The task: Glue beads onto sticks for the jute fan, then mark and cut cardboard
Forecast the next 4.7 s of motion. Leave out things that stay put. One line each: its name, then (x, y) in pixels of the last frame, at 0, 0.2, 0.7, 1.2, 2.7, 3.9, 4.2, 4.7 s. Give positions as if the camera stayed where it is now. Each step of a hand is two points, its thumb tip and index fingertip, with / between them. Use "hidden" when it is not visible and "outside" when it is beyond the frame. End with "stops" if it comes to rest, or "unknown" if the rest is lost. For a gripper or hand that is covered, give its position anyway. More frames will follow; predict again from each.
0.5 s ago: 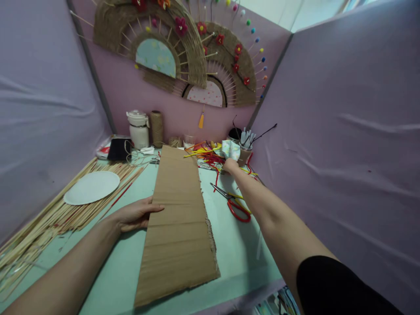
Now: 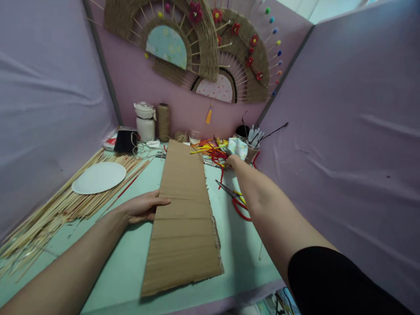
long brown cardboard sheet: (184, 208) (185, 208) (187, 205) (188, 200) (190, 191) stops
clear plastic protractor: hidden hidden (234, 164) (230, 173) (182, 250) (177, 257) stops
left hand: (173, 201)/(178, 194) (173, 202)/(178, 194) (178, 199)/(180, 193) (179, 198)/(179, 193) (171, 262)/(193, 224) (129, 294)/(149, 267) (142, 289)/(164, 263) (142, 290)/(165, 265)

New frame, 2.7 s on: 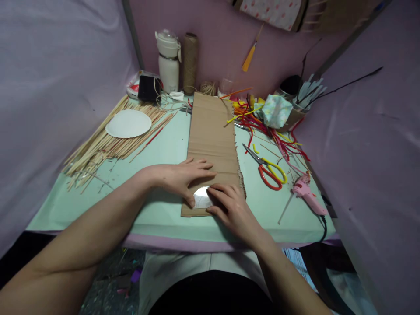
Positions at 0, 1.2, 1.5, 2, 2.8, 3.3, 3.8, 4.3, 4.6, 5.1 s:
clear plastic protractor: (204, 198) (199, 202) (198, 203) (198, 203) (197, 204) (203, 203) (204, 205) (208, 203) (205, 205) (205, 206)
left hand: (194, 205)/(216, 179) (160, 219)/(176, 204) (171, 218)/(188, 204) (170, 219)/(189, 206) (170, 218)/(186, 209) (198, 210)/(205, 202) (197, 211)/(207, 203) (196, 211)/(205, 201) (197, 212)/(207, 205) (195, 214)/(208, 206)
right hand: (208, 207)/(204, 190) (204, 207)/(201, 194) (203, 208)/(201, 195) (202, 208)/(200, 197) (201, 208)/(200, 196) (211, 206)/(202, 200) (213, 207)/(202, 204) (227, 198)/(213, 194) (215, 210)/(206, 204) (213, 213)/(204, 207)

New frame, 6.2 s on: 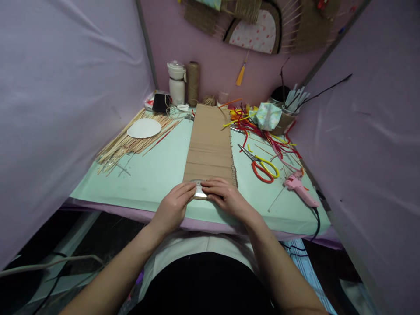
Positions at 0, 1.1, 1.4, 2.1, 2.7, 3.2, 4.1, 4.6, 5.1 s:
left hand: (192, 196)/(200, 190) (183, 188)/(193, 185) (182, 187)/(191, 186) (183, 187)/(192, 187) (195, 196)/(204, 191) (194, 197)/(204, 190) (205, 206)/(206, 190) (201, 203)/(205, 189) (200, 203)/(204, 188)
right hand: (205, 195)/(198, 191) (206, 196)/(198, 191) (206, 196)/(198, 191) (206, 196)/(198, 192) (210, 191)/(201, 189) (208, 192)/(200, 188) (206, 194)/(198, 188) (204, 194)/(197, 188) (235, 138)/(235, 137)

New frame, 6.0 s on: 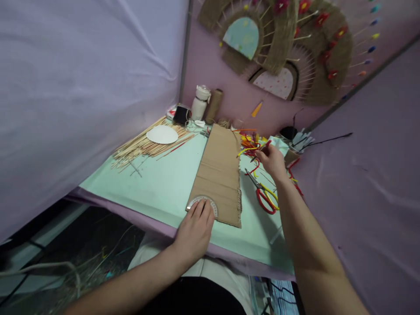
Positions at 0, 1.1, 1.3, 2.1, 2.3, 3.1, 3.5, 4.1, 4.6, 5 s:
red and grey pen: (262, 148) (193, 182) (192, 184) (191, 185) (191, 185) (196, 183) (200, 181) (212, 180) (226, 187) (233, 204)
right hand: (256, 151)/(258, 152) (187, 190)/(189, 192) (186, 192)/(188, 194) (185, 194)/(187, 195) (185, 194)/(186, 196) (190, 189)/(191, 191) (193, 187)/(195, 188) (203, 184)/(205, 187) (216, 190)/(218, 193) (222, 202)/(223, 204)

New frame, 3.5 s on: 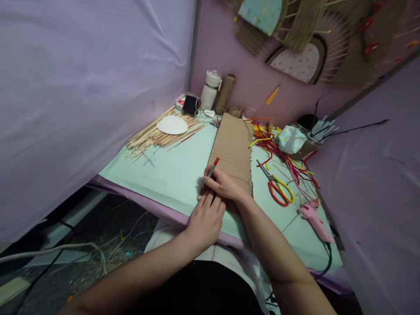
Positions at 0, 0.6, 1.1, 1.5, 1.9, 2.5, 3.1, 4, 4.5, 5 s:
clear plastic protractor: hidden (208, 193) (211, 193) (214, 194) (216, 195) (215, 194) (217, 197) (214, 198) stops
red and grey pen: (211, 171) (224, 171) (238, 178) (245, 195) (247, 213) (238, 217) (234, 219) (224, 207) (221, 207) (228, 208)
left hand: (220, 213)/(222, 200) (218, 211)/(222, 198) (217, 211)/(223, 197) (218, 211)/(224, 197) (218, 211)/(223, 196) (218, 211)/(223, 197) (221, 191)/(222, 192) stops
right hand: (205, 177)/(206, 179) (215, 174)/(217, 178) (228, 180)/(229, 184) (234, 193)/(235, 195) (237, 206)/(238, 210) (234, 210)/(227, 199) (233, 213)/(226, 200) (212, 202)/(208, 204) (209, 203)/(206, 203) (217, 204)/(213, 206)

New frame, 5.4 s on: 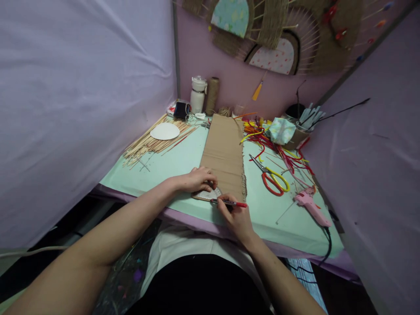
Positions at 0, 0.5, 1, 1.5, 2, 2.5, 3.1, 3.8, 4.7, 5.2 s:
clear plastic protractor: (207, 193) (209, 194) (209, 194) (209, 193) (214, 188) (243, 171) (256, 166) (264, 157) (228, 24) (228, 17)
red and grey pen: (232, 204) (242, 202) (244, 201) (260, 197) (229, 201) (268, 194) (275, 178) hidden hidden hidden
left hand: (211, 190)/(213, 189) (212, 189)/(213, 189) (212, 189)/(213, 189) (212, 189)/(213, 189) (212, 181)/(212, 180) (197, 157)/(196, 160) (196, 159)/(195, 160) (195, 161)/(196, 163) (203, 146)/(207, 148) (202, 148)/(208, 150)
right hand: (219, 200)/(217, 203) (231, 199)/(228, 204) (232, 198)/(231, 204) (246, 189)/(242, 184) (218, 200)/(217, 191) (254, 180)/(253, 182) (268, 170)/(265, 171) (271, 159)/(265, 155) (226, 24)/(225, 31) (234, 12)/(231, 18)

